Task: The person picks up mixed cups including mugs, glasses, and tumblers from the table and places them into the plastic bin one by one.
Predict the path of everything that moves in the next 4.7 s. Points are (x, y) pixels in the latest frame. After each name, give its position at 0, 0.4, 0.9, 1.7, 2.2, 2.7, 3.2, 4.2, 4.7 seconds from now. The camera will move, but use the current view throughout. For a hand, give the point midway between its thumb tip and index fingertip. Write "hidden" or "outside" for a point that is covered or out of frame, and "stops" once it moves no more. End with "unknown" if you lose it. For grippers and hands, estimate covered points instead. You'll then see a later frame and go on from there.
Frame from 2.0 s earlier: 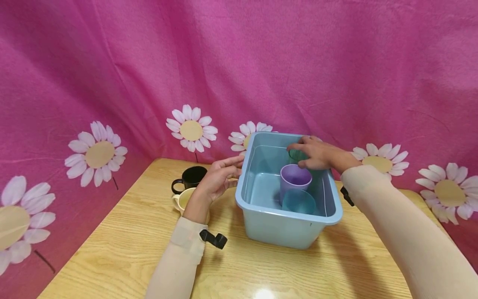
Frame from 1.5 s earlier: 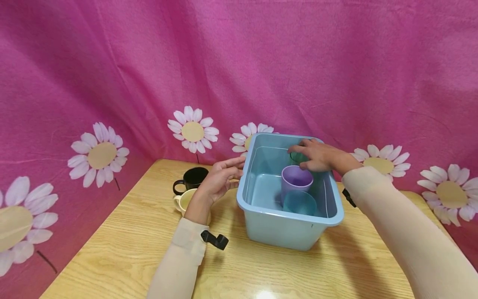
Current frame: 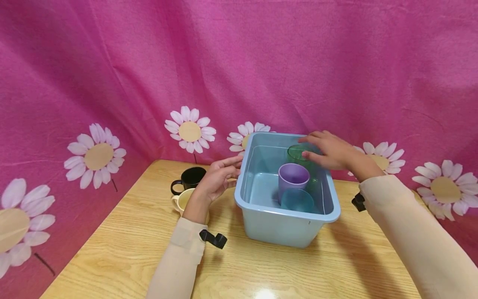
left hand: (244, 163) (244, 162) (244, 162) (244, 162) (244, 162) (244, 162) (243, 160) (230, 173) (216, 188)
right hand: (301, 149) (313, 147) (323, 149) (331, 161) (327, 168) stops

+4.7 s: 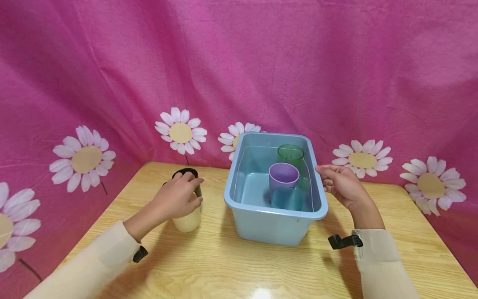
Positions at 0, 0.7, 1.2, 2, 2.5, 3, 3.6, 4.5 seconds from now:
pale yellow mug: (186, 217) (186, 217) (186, 217) (191, 209) (189, 200) (190, 183) (200, 160) (238, 149)
left hand: (207, 188) (201, 202) (201, 204) (204, 201) (203, 193) (204, 177) (212, 156) (250, 146)

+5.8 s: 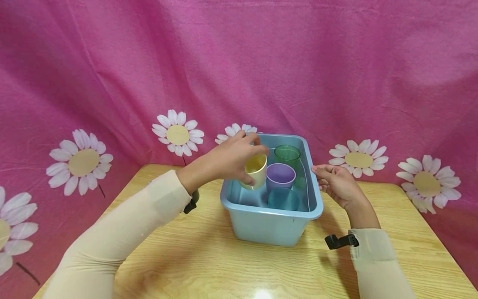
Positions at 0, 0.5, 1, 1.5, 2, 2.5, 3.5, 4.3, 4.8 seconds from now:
pale yellow mug: (252, 170) (254, 179) (255, 186) (254, 192) (255, 195) (255, 197) (254, 200) (251, 197) (251, 197)
left hand: (264, 169) (265, 178) (264, 185) (262, 192) (263, 196) (261, 197) (267, 194) (259, 186) (243, 165)

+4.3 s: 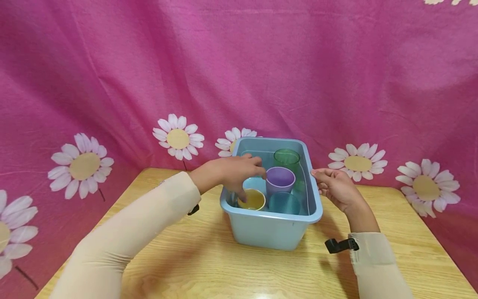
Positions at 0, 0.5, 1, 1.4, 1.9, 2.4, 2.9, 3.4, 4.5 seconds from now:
black mug: (183, 182) (183, 182) (183, 182) (183, 182) (183, 182) (190, 191) (192, 190) (192, 182) (198, 144)
left hand: (259, 189) (243, 168) (218, 159) (206, 166) (196, 181) (194, 186) (193, 185) (193, 177) (198, 141)

